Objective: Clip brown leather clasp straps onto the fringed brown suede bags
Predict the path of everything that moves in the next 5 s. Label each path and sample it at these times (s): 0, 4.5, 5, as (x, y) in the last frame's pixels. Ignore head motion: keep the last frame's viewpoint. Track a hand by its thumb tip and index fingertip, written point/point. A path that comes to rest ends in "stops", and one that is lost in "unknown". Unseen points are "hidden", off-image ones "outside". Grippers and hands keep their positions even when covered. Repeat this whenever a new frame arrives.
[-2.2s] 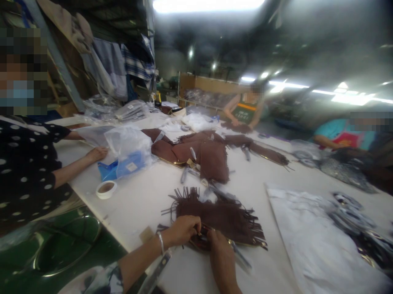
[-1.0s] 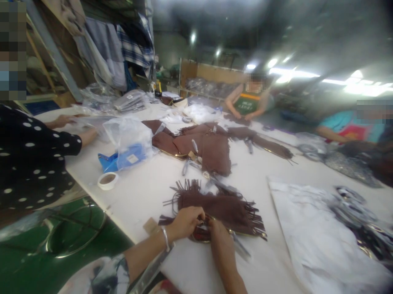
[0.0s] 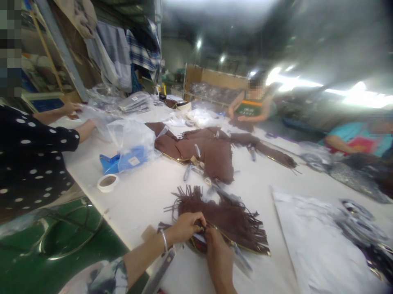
fringed brown suede bag: (216, 220) hidden (279, 220)
coiled wrapped strap with gold clasps: hidden (366, 283) (350, 284)
left hand: (199, 231)/(204, 227) (350, 271)/(352, 276) (343, 269)/(348, 269)

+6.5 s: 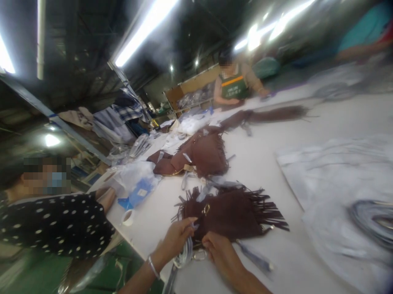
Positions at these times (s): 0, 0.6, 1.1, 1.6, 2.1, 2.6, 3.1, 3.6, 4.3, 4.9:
coiled wrapped strap with gold clasps: (184, 252) (184, 248) (174, 249) (173, 248) (173, 248) (176, 246) (173, 251) stops
left hand: (193, 226)/(197, 220) (186, 238)/(195, 227) (197, 239)/(204, 233) (201, 231)/(204, 233) (200, 234)/(205, 234) (207, 228)/(207, 231) (205, 228)/(205, 232) (206, 232)/(208, 234) (210, 236)/(212, 244) (208, 236)/(212, 243)
right hand: (207, 243)/(205, 249) (212, 229)/(210, 237) (212, 230)/(209, 237) (212, 230)/(210, 237) (212, 230)/(210, 238) (212, 231)/(210, 239) (211, 233)/(213, 238) (212, 235)/(214, 239) stops

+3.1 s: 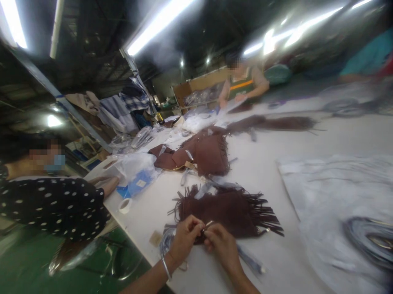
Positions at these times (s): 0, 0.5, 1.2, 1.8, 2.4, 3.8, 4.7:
left hand: (202, 225)/(202, 228) (203, 228)/(204, 230) (206, 233)/(207, 240) (204, 233)/(207, 240) stops

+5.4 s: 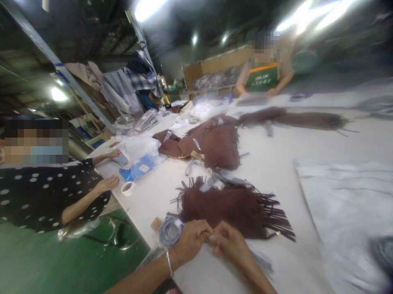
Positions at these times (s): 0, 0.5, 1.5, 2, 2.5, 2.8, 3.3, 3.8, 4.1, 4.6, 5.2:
fringed brown suede bag: (223, 209) (223, 209) (223, 209) (223, 209) (221, 206) (223, 205) (221, 205) (212, 204) (210, 203) (209, 204) (201, 206)
coiled wrapped strap with gold clasps: (171, 232) (171, 228) (169, 240) outside outside outside (214, 259) hidden hidden hidden hidden
left hand: (209, 231)/(211, 240) (209, 232)/(211, 239) (168, 234)/(175, 226) outside/(166, 286) (197, 236)/(197, 232) (196, 227)/(195, 225) (189, 230)/(194, 224) (188, 237)/(196, 235) (191, 234)/(196, 238) (192, 240)/(196, 244) (190, 242)/(189, 247)
right hand: (212, 235)/(216, 238) (209, 235)/(216, 238) (190, 276)/(196, 280) outside/(168, 291) outside outside (218, 255)/(217, 245) unknown

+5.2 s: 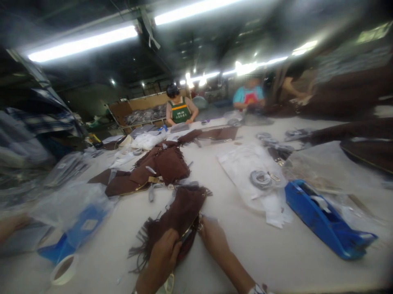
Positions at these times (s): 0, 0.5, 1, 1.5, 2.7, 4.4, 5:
left hand: (179, 241)/(179, 247) (181, 240)/(183, 242) (184, 232)/(191, 219) (184, 228)/(191, 221) (191, 228)/(190, 223) (193, 218)/(195, 217) (191, 221)/(195, 221)
right hand: (204, 231)/(200, 222) (191, 231)/(185, 230) (194, 223)/(187, 225) (192, 234)/(184, 230) (199, 223)/(197, 222) (201, 220)/(194, 218) (198, 217)/(197, 216)

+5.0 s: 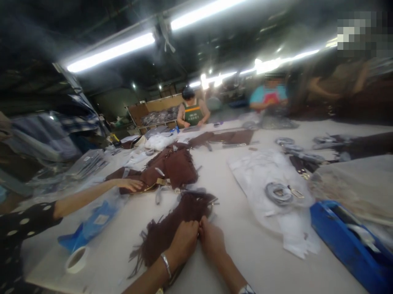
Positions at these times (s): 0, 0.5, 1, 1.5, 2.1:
fringed brown suede bag: (176, 226) (177, 226) (174, 228) (171, 228) (170, 232)
left hand: (194, 232)/(198, 233) (192, 233)/(196, 233) (197, 236)/(199, 233) (195, 229)/(195, 223) (188, 236)/(194, 230)
right hand: (203, 228)/(201, 227) (203, 230)/(201, 228) (209, 229)/(207, 222) (204, 226)/(205, 228) (197, 239)/(197, 242)

